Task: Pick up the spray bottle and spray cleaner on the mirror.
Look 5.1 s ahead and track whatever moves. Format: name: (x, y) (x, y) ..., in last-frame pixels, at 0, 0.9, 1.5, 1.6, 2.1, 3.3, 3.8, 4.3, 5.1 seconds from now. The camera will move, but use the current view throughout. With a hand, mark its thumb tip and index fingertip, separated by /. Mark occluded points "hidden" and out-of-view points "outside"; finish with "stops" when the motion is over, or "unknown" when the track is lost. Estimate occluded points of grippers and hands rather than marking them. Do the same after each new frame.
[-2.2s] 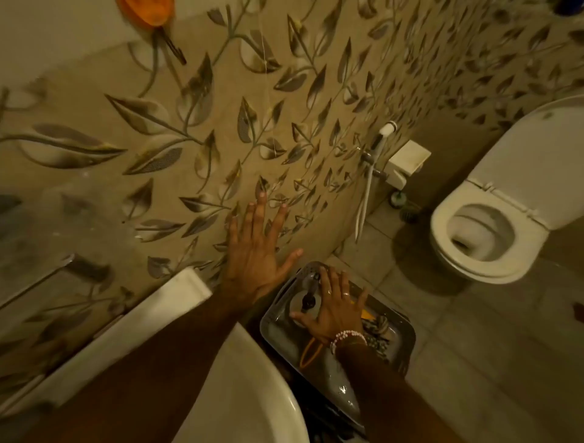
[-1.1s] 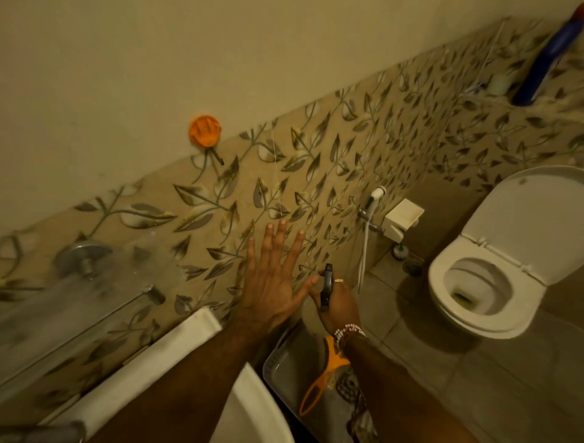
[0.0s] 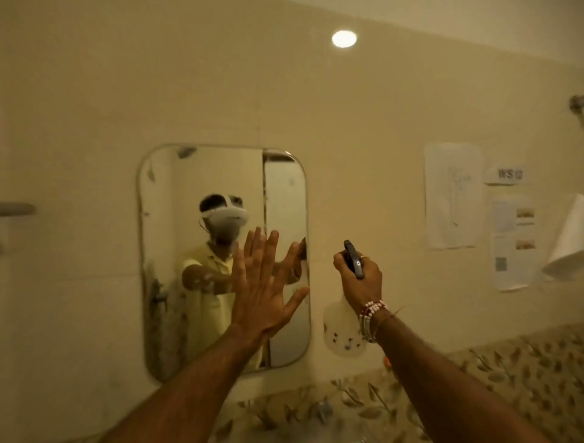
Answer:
white spray bottle with black nozzle: (347, 312) (278, 261) (242, 314) (246, 319) (298, 316) (274, 431) (327, 438) (295, 385) (302, 407)
left hand: (306, 284)/(290, 242) (203, 242)/(175, 192) (178, 255)/(148, 205) (182, 255)/(151, 207) (200, 265)/(173, 217) (185, 297)/(158, 251) (218, 309)/(195, 264) (218, 299)/(194, 255) (252, 320)/(232, 278)
right hand: (336, 256)/(339, 262) (255, 192)/(256, 204) (209, 235)/(223, 242) (218, 241)/(232, 247) (283, 246)/(290, 261) (235, 344)/(244, 363) (298, 347)/(304, 364) (266, 301)/(272, 319) (305, 318)/(312, 333)

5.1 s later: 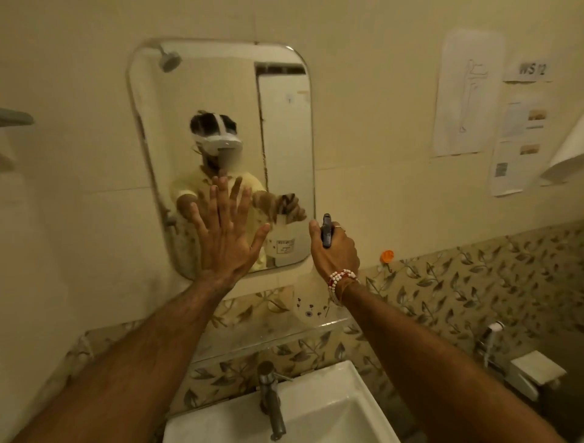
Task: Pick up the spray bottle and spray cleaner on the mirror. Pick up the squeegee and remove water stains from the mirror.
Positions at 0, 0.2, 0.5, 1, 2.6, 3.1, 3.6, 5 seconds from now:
white spray bottle with black nozzle: (316, 288) (355, 301) (412, 311) (440, 354) (421, 442) (421, 442) (421, 442) hidden
orange squeegee: hidden outside outside outside hidden hidden (482, 342) (183, 74)
left hand: (267, 224)/(245, 187) (320, 241)/(302, 206) (392, 262)/(377, 230) (421, 325)/(414, 294) (423, 401)/(419, 372) (426, 387)/(421, 359) (460, 304)/(455, 276) (165, 144)/(132, 97)
right hand: (316, 220)/(322, 233) (350, 238)/(366, 252) (397, 261)/(417, 267) (423, 336)/(443, 319) unknown

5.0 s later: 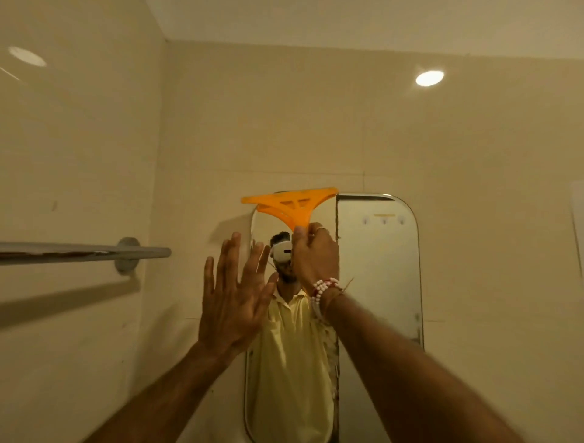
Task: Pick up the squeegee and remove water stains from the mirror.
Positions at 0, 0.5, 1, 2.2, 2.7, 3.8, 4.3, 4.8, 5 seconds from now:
orange squeegee: (298, 221) (299, 266) (334, 247) (416, 216) (430, 331) (433, 312) (378, 338) (333, 287) (305, 271)
left hand: (270, 283)/(254, 241) (254, 280)/(236, 245) (265, 268)/(242, 233) (310, 265)/(283, 231) (306, 287)/(279, 252) (313, 289)/(290, 251) (286, 305)/(263, 268) (260, 292)/(244, 257) (243, 295)/(230, 261)
right hand: (301, 223)/(297, 230) (290, 274)/(289, 279) (319, 252)/(319, 260) (390, 218)/(383, 229) (402, 335)/(397, 341) (388, 299)/(383, 310) (357, 341)/(347, 352) (312, 278)/(300, 298) (293, 270)/(284, 290)

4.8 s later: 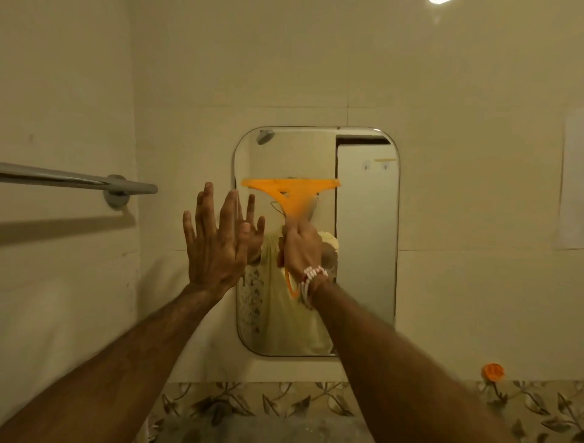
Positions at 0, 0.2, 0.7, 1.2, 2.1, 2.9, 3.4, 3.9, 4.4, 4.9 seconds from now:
orange squeegee: (294, 208) (274, 196) (267, 332) (312, 265) (373, 293) (271, 291) (279, 357) (344, 347) (427, 344) (398, 341)
left hand: (240, 223)/(225, 192) (225, 226)/(211, 195) (223, 249)/(212, 219) (264, 240)/(248, 209) (287, 248)/(273, 215) (213, 260)/(205, 230) (223, 274)/(215, 245) (295, 279)/(289, 248) (326, 281)/(317, 249) (314, 285)/(306, 253)
right hand: (289, 210)/(278, 228) (272, 203)/(263, 222) (267, 347)/(265, 366) (312, 283)/(305, 297) (374, 303)/(364, 323) (270, 301)/(265, 316) (285, 368)/(293, 382) (351, 351)/(368, 362) (431, 344)/(450, 366) (403, 350)/(412, 380)

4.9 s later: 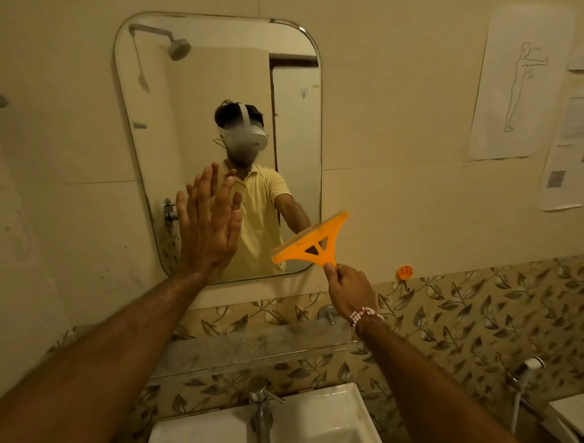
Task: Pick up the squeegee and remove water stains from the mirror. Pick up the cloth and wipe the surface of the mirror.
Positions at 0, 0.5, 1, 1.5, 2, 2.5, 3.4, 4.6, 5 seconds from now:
orange squeegee: (323, 256) (327, 272) (334, 244) (412, 242) (508, 279) (532, 343) outside outside outside
left hand: (234, 209)/(224, 177) (242, 223)/(233, 192) (255, 230)/(246, 197) (346, 227)/(341, 193) (452, 264)/(449, 231) (476, 324)/(475, 298) outside outside outside
right hand: (327, 263)/(333, 287) (332, 277)/(335, 302) (340, 260)/(330, 265) (416, 259)/(402, 262) (504, 297)/(499, 287) (523, 367)/(526, 357) outside outside outside

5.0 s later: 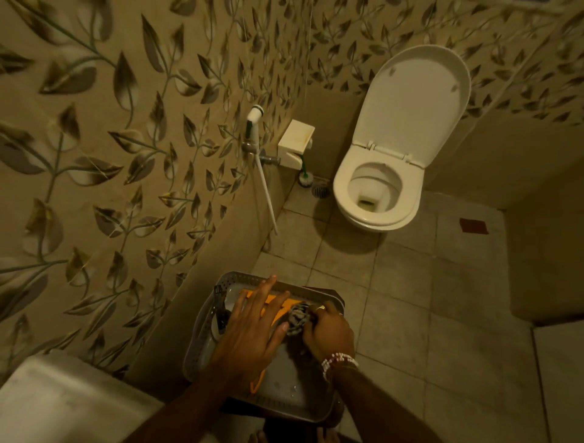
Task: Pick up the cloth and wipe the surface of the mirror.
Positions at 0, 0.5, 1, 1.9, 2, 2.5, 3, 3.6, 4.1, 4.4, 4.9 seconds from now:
checked cloth: (302, 321) (291, 253) hidden hidden hidden hidden hidden hidden hidden hidden hidden
left hand: (286, 321)/(285, 294) (289, 241)/(281, 199) unknown
right hand: (307, 319)/(308, 308) (292, 240)/(289, 226) unknown

